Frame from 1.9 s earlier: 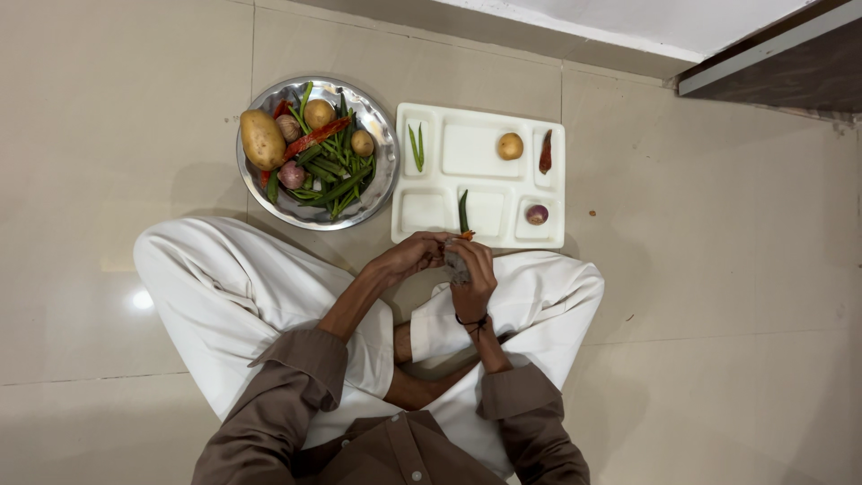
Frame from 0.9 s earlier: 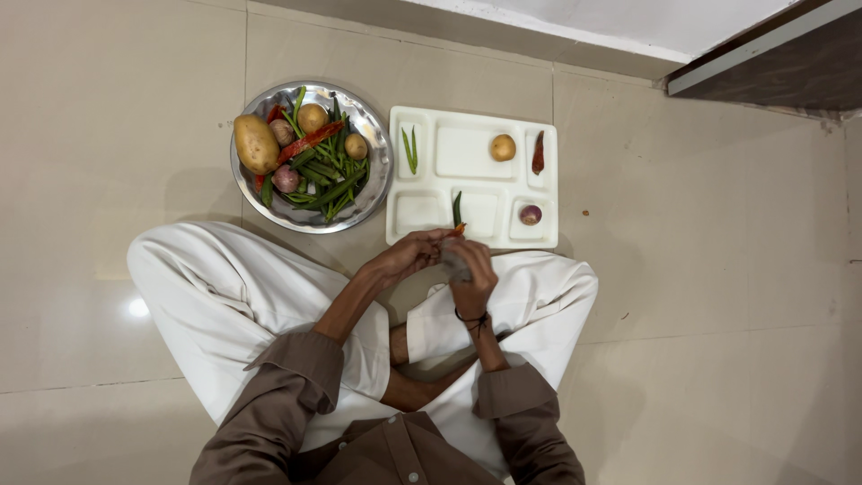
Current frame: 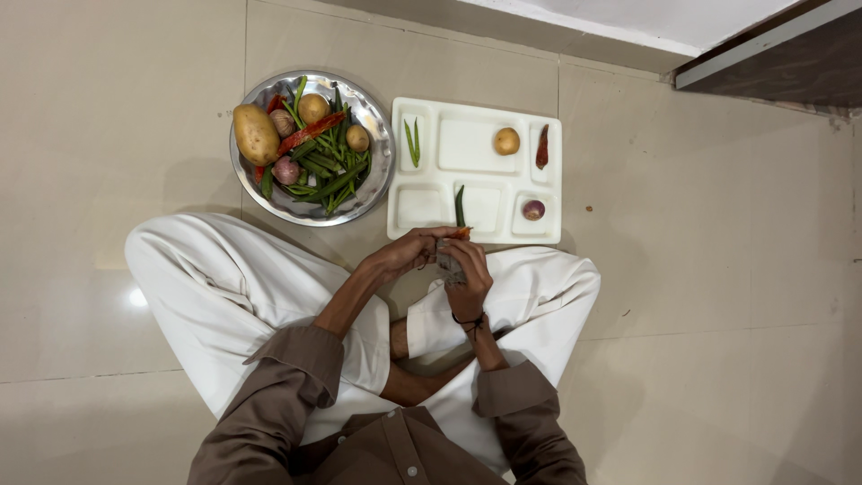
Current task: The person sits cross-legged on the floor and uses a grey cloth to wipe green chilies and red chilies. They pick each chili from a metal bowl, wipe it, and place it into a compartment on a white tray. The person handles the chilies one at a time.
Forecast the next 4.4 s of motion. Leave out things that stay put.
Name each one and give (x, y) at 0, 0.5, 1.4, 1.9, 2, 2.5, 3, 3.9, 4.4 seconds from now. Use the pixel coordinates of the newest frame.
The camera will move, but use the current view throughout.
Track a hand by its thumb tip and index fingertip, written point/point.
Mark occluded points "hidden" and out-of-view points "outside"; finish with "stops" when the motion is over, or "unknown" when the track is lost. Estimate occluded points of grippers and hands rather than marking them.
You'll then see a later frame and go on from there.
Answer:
grey cloth: (451, 265) (475, 249) (476, 257) (456, 272) (460, 265) (461, 254) (434, 228) (458, 246) (441, 227)
dried red chili with stem: (457, 233) (448, 241) (452, 229) (477, 234) (477, 231) (493, 224) (468, 224) (446, 221) (451, 232)
left hand: (433, 250)/(460, 232) (432, 250)/(459, 234) (439, 244)/(460, 218) (449, 257)/(476, 220) (453, 250)/(464, 207) (449, 254)/(447, 242) (438, 248)/(444, 207) (447, 253)/(456, 224) (430, 243)/(436, 214)
right hand: (448, 266)/(445, 247) (470, 249)/(473, 229) (465, 244)/(473, 236) (471, 244)/(466, 234) (477, 235)/(468, 229) (497, 227)/(484, 220) (486, 226)/(468, 211) (472, 230)/(449, 206) (467, 233)/(446, 211)

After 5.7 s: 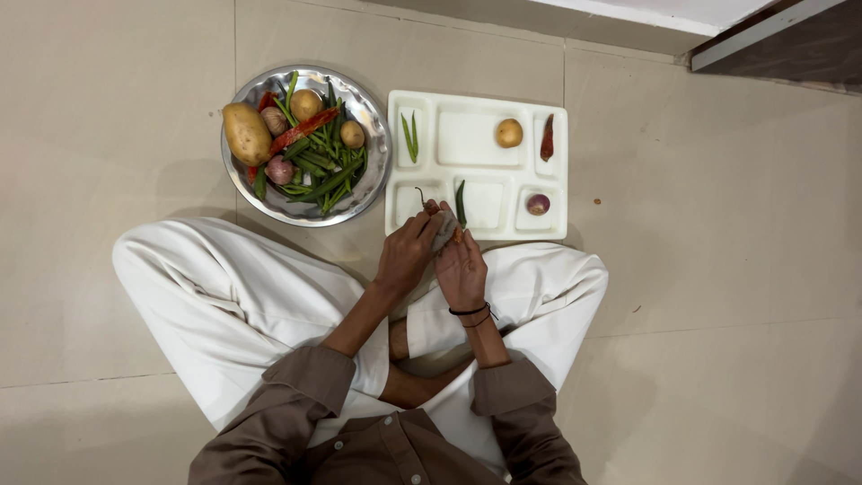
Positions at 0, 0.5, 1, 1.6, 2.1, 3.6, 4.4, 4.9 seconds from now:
grey cloth: (443, 230) (445, 233) (439, 222) (437, 223) (448, 237) (446, 233) (478, 229) (466, 237)
dried red chili with stem: (436, 213) (434, 213) (440, 208) (449, 225) (439, 210) (438, 208) (450, 209) (458, 210)
left hand: (435, 242)/(439, 215) (431, 242)/(441, 215) (433, 240)/(436, 209) (430, 237)/(440, 210) (439, 245)/(445, 220) (439, 249)/(446, 214) (428, 215)/(432, 213) (430, 223)/(439, 214)
right hand: (467, 228)/(440, 203) (467, 227)/(442, 206) (464, 226)/(446, 205) (466, 226)/(447, 208) (466, 227)/(445, 207) (450, 234)/(445, 203) (469, 223)/(482, 210) (456, 225)/(463, 216)

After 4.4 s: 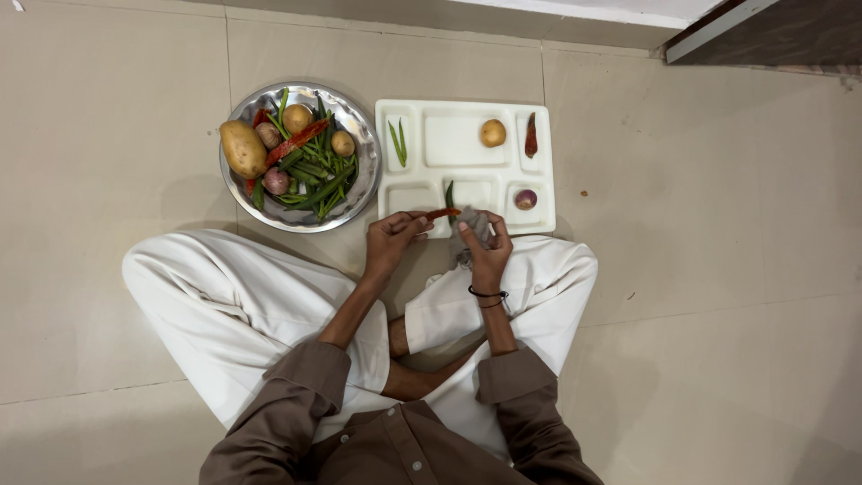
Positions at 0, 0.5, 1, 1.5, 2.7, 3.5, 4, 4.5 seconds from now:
grey cloth: (470, 230) (459, 238) (442, 249) (463, 238) (465, 238) (459, 240) (457, 243) (454, 252)
dried red chili with stem: (442, 213) (451, 214) (451, 221) (446, 220) (438, 229) (434, 230) (445, 219) (455, 221)
left hand: (421, 220)/(426, 218) (424, 228)/(432, 219) (426, 229)/(436, 222) (434, 236)/(441, 230) (427, 230)/(441, 222) (424, 230)/(442, 221) (430, 235)/(445, 210) (435, 235)/(443, 213)
right hand: (462, 226)/(473, 212) (448, 228)/(454, 218) (435, 240)/(441, 230) (455, 227)/(460, 218) (458, 228)/(460, 218) (452, 231)/(457, 221) stops

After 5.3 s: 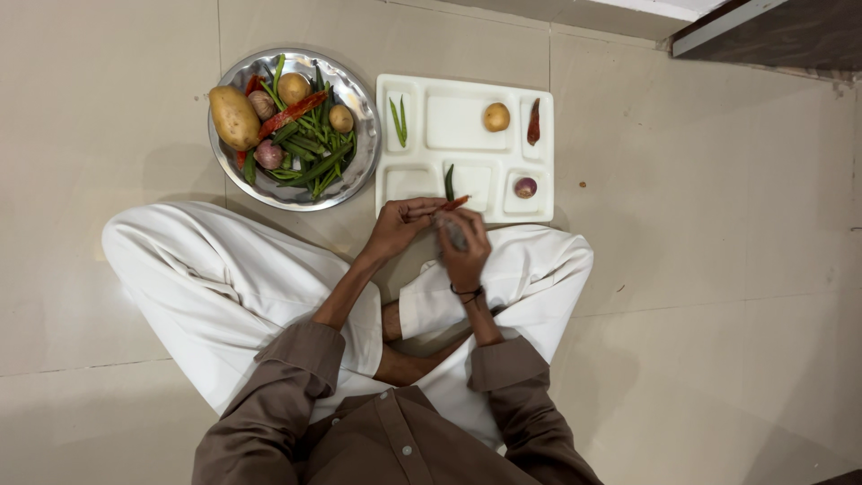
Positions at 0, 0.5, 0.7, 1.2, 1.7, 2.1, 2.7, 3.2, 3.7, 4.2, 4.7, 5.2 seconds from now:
dried red chili with stem: (453, 205) (438, 217) (439, 221) (439, 212) (437, 214) (436, 213) (436, 215) (437, 213) (441, 209) (445, 209) (443, 212) (454, 203)
right hand: (441, 223)/(443, 212) (455, 216)/(458, 206) (455, 217)/(460, 209) (456, 214)/(460, 206) (449, 219)/(452, 208) (449, 217)/(454, 208) (442, 221)/(446, 211) (440, 223)/(442, 213) (465, 212)/(465, 203) (463, 207)/(466, 203) (456, 216)/(460, 205) (457, 213)/(462, 204)

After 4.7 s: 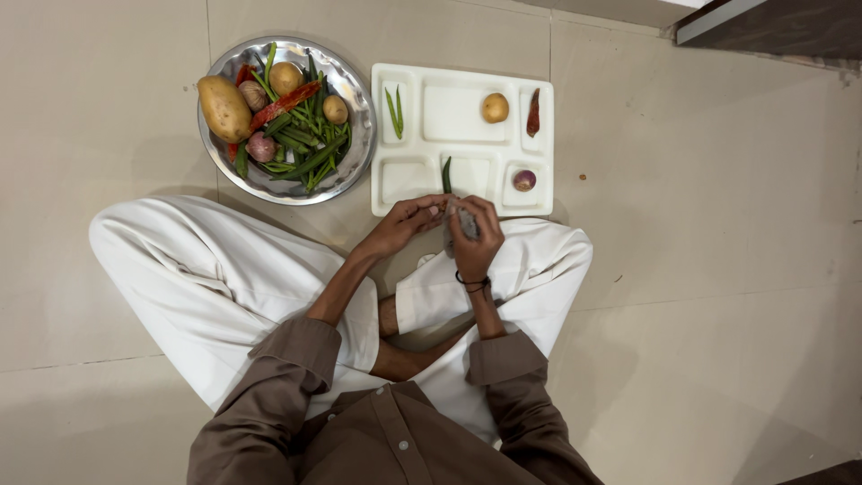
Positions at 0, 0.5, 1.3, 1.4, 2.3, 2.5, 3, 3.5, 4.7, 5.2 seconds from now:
grey cloth: (463, 225) (466, 223) (487, 216) (509, 206) (571, 174) (565, 188) (525, 195) (440, 199) (443, 205) (446, 193)
dried red chili with stem: (442, 206) (452, 197) (454, 191) (457, 175) (533, 107) (523, 102) stops
dark green chili pod: hidden hidden hidden hidden hidden hidden hidden hidden (365, 109) (445, 168)
left hand: (435, 209)/(452, 198) (430, 202)/(450, 195) (432, 188)/(449, 183) (441, 174)/(454, 165) (548, 140)/(552, 123) (529, 158)/(534, 148) (403, 177)/(407, 160) (327, 131)/(318, 107) (356, 135)/(352, 136) (422, 181)/(431, 168)
right hand: (453, 210)/(458, 200) (455, 208)/(459, 198) (486, 194)/(488, 189) (512, 185)/(515, 181) (594, 154)/(591, 149) (591, 151)/(582, 149) (550, 156)/(518, 159) (447, 187)/(429, 175) (446, 196)/(432, 177) (431, 190)/(442, 174)

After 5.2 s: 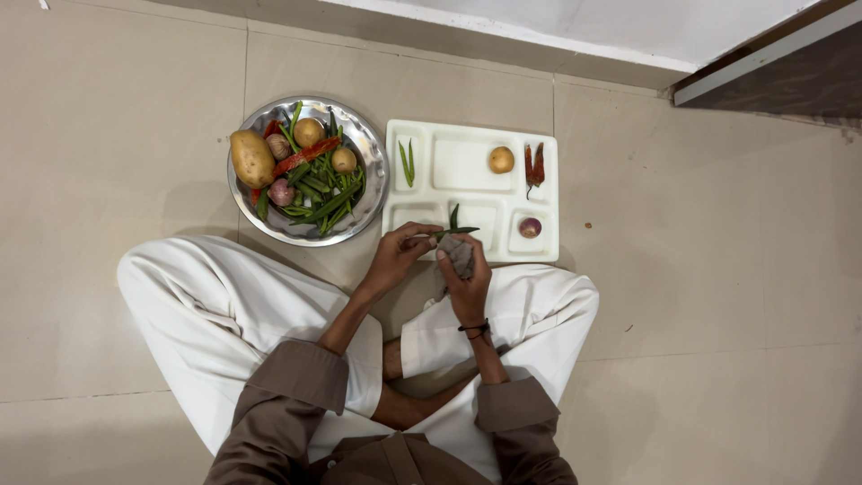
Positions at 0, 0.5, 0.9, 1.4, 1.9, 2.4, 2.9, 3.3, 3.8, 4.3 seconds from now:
grey cloth: (455, 256) (457, 258) (470, 248) (451, 257) (463, 253) (476, 249) (450, 258) (451, 260) (471, 248) (455, 261)
right hand: (441, 253)/(452, 238) (448, 245)/(451, 236) (461, 236)/(464, 229) (444, 248)/(449, 237) (457, 243)/(463, 232) (472, 236)/(475, 227) (446, 252)/(450, 240) (447, 253)/(450, 242) (469, 239)/(471, 228) (450, 251)/(453, 240)

